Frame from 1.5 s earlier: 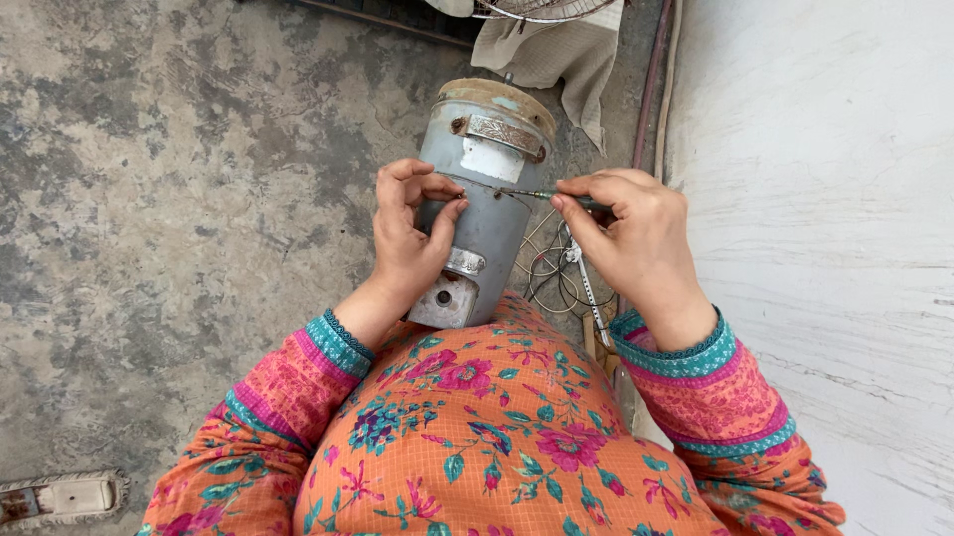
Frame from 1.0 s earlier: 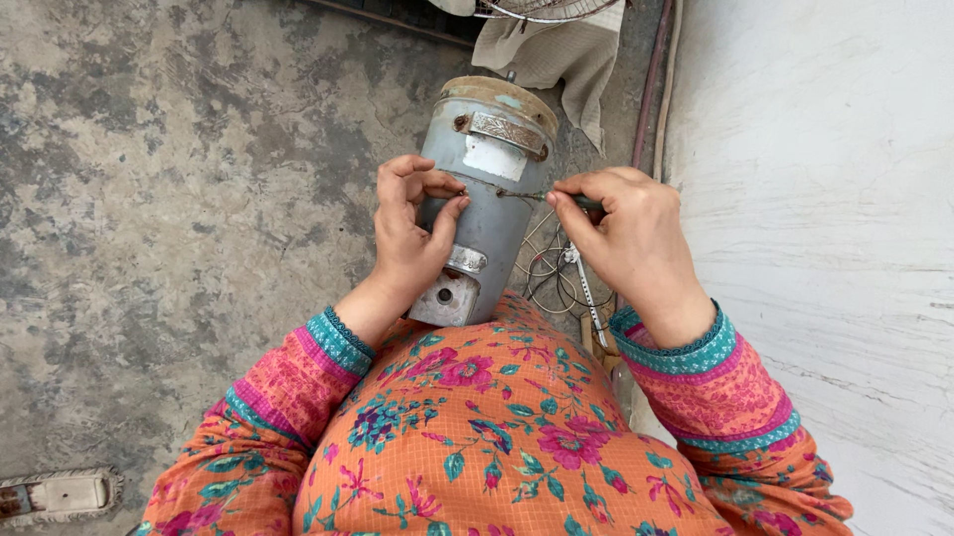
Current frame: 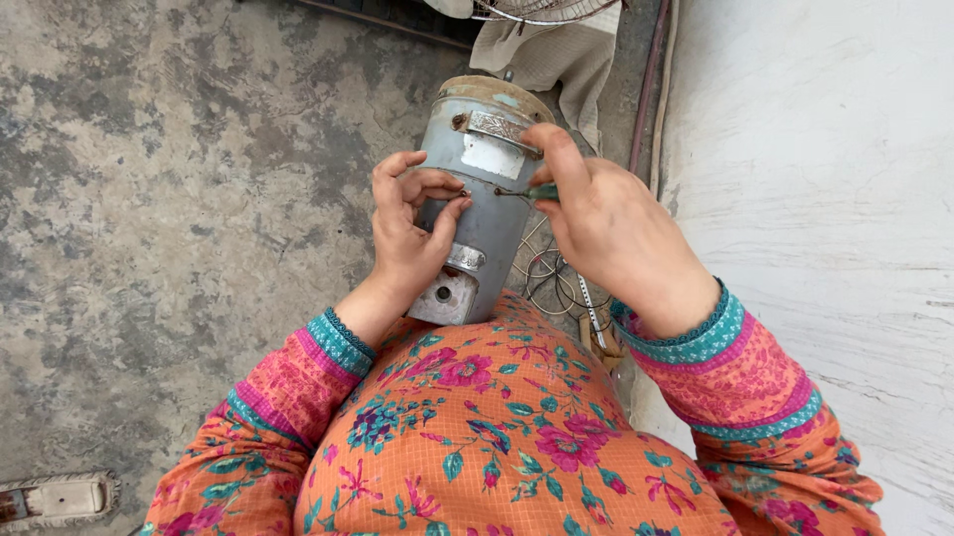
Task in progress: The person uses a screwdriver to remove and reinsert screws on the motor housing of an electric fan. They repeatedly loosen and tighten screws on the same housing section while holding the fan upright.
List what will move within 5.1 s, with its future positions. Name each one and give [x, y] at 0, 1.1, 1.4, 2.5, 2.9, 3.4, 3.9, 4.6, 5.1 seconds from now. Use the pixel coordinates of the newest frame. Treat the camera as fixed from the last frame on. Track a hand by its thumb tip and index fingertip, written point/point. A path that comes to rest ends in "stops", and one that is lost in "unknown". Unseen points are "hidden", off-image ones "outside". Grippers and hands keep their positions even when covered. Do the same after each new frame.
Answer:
green-handled screwdriver: [540, 192] [529, 194] [525, 199] [556, 199] [545, 191] [542, 152] [521, 190] [512, 199] [511, 188]
right hand: [546, 199]/[537, 131] [558, 200]/[521, 144] [558, 200]/[524, 148] [542, 201]/[564, 104] [563, 185]/[533, 86] [548, 168]/[580, 91] [501, 193]/[558, 136] [500, 198]/[540, 137] [496, 196]/[548, 140]

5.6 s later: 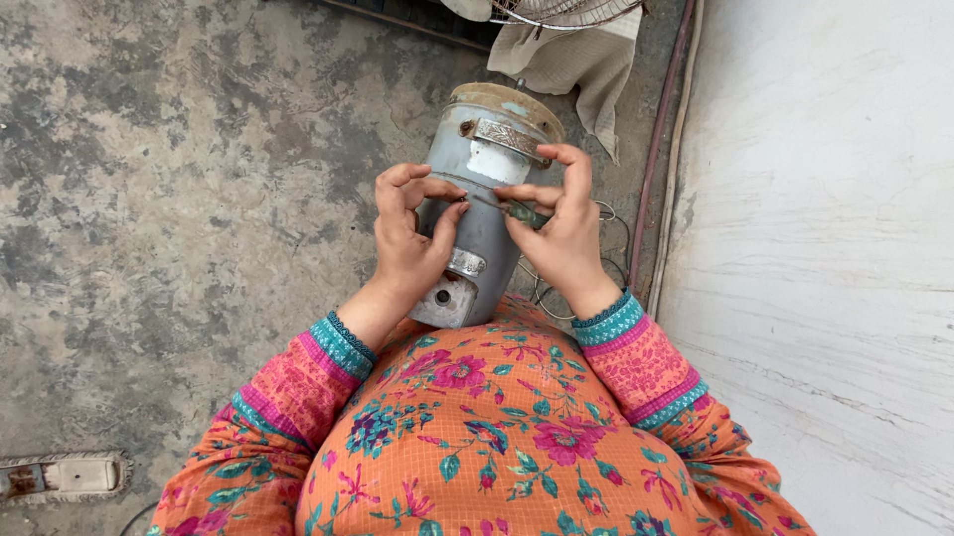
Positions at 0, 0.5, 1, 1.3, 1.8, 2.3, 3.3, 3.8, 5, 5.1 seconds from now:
green-handled screwdriver: [516, 210] [519, 208] [522, 209] [520, 215] [521, 213] [528, 206] [586, 179] [598, 182] [639, 178] [640, 177]
fan with gray motor housing: [484, 204] [481, 204] [481, 203] [482, 203] [481, 203] [481, 203] [480, 202] [491, 202] [503, 202] [504, 202]
small dark screw: hidden hidden hidden hidden hidden hidden [527, 198] [541, 193] [582, 183] [583, 184]
left hand: [458, 204]/[421, 168] [455, 203]/[420, 168] [455, 202]/[423, 167] [456, 202]/[424, 168] [456, 202]/[424, 167] [455, 202]/[425, 168] [457, 202]/[423, 169] [492, 202]/[476, 152] [500, 204]/[497, 136] [496, 200]/[489, 134]
right hand: [505, 209]/[546, 150] [503, 204]/[549, 156] [510, 204]/[551, 154] [518, 203]/[542, 162] [505, 203]/[547, 156] [524, 204]/[543, 153] [536, 199]/[564, 145] [552, 195]/[575, 154] [592, 187]/[616, 150] [592, 188]/[617, 152]

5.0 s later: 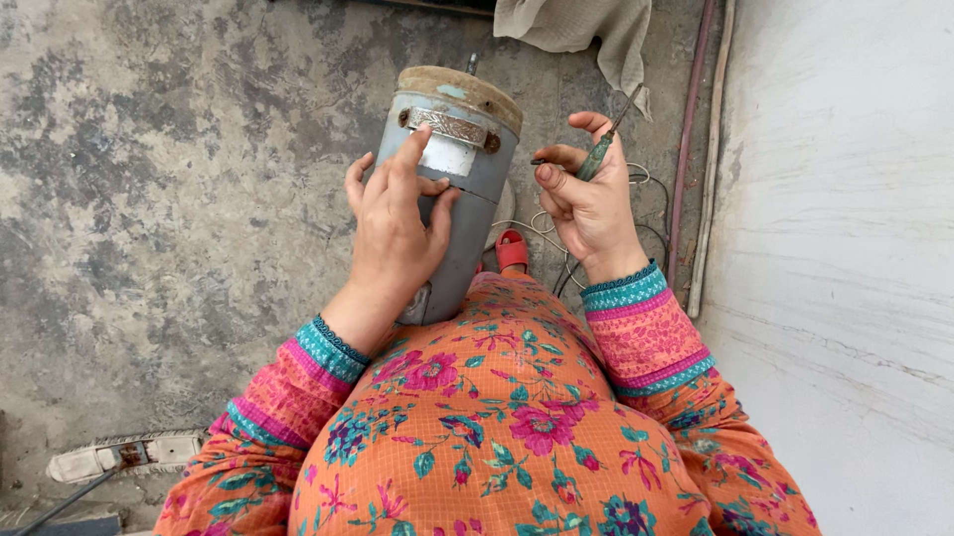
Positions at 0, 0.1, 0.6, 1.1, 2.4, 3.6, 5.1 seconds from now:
green-handled screwdriver: [601, 149] [602, 148] [598, 147] [589, 137] [553, 134] [515, 132] [510, 142]
small dark screw: [537, 162] [538, 162] [534, 164] [526, 159] [494, 147] hidden [492, 143]
left hand: [448, 194]/[419, 126] [444, 191]/[411, 125] [439, 190]/[421, 137] [437, 194]/[395, 140] [460, 154]/[450, 81] [463, 147]/[443, 76] [478, 150]/[436, 72]
right hand: [545, 166]/[576, 120] [546, 166]/[576, 122] [544, 168]/[572, 124] [536, 163]/[564, 115] [511, 147]/[548, 109] [493, 149]/[535, 34] [497, 145]/[532, 80]

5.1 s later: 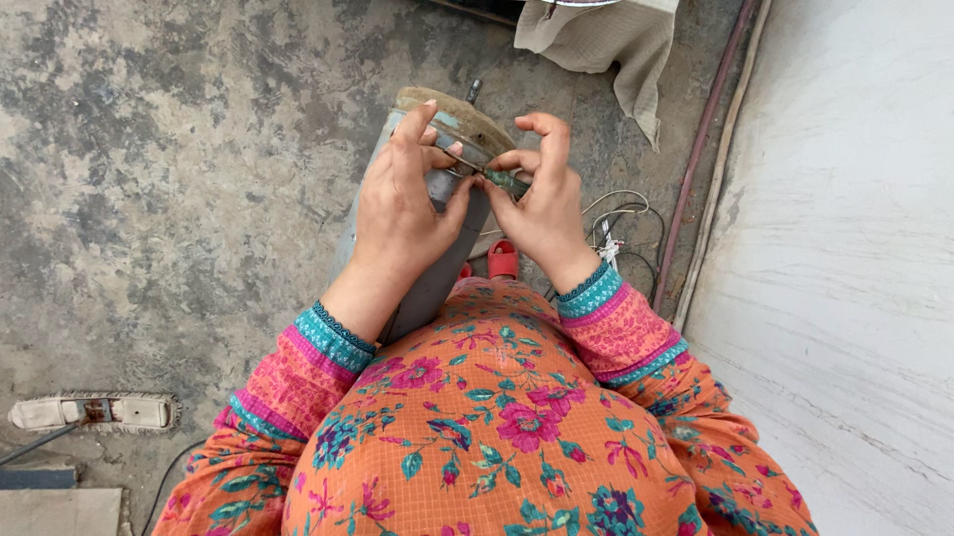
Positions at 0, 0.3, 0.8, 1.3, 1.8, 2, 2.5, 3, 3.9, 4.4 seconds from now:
green-handled screwdriver: [496, 176] [500, 178] [497, 189] [497, 180] [496, 188] [502, 195] [507, 184] [505, 185] [496, 201] [551, 159]
right hand: [484, 175]/[525, 120] [486, 173]/[526, 119] [488, 184]/[519, 125] [485, 177]/[523, 121] [478, 182]/[513, 122] [489, 183]/[511, 120] [484, 176]/[531, 143] [487, 179]/[531, 135] [481, 179]/[523, 158] [544, 173]/[575, 133]

